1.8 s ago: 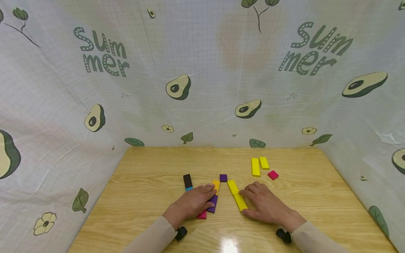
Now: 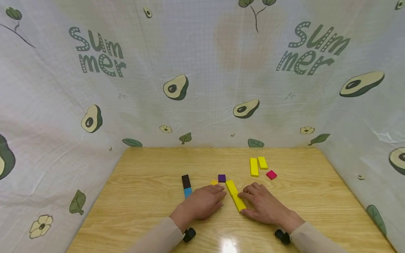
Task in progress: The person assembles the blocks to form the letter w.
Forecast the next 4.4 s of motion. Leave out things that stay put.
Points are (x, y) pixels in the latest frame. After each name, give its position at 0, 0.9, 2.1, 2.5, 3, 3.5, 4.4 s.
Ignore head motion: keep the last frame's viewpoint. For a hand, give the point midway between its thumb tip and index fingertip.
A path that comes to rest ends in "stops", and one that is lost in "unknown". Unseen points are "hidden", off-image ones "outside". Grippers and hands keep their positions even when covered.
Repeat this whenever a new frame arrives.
pink square block: (271, 175) (271, 175) (271, 175) (275, 179) (276, 185) (270, 193) (256, 205)
left hand: (226, 202) (239, 210) stops
right hand: (242, 207) (242, 207) (275, 177) (278, 180) (281, 187) (274, 196) (259, 208)

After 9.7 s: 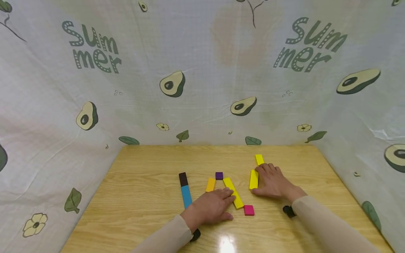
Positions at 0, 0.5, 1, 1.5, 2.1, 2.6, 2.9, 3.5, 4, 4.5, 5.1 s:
long yellow block: (254, 180) (260, 188) (259, 195) stops
right hand: (256, 182) (261, 191) (261, 199) (260, 199) (259, 199) (259, 199) (259, 199) (266, 180) (267, 165) (263, 161) (264, 164)

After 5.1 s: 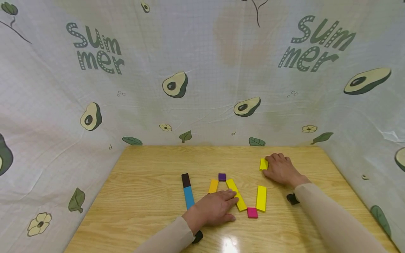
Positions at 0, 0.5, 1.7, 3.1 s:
short yellow block: (264, 164) (264, 166) (264, 178) (262, 179)
right hand: (268, 165) (268, 168) (268, 179) (268, 179)

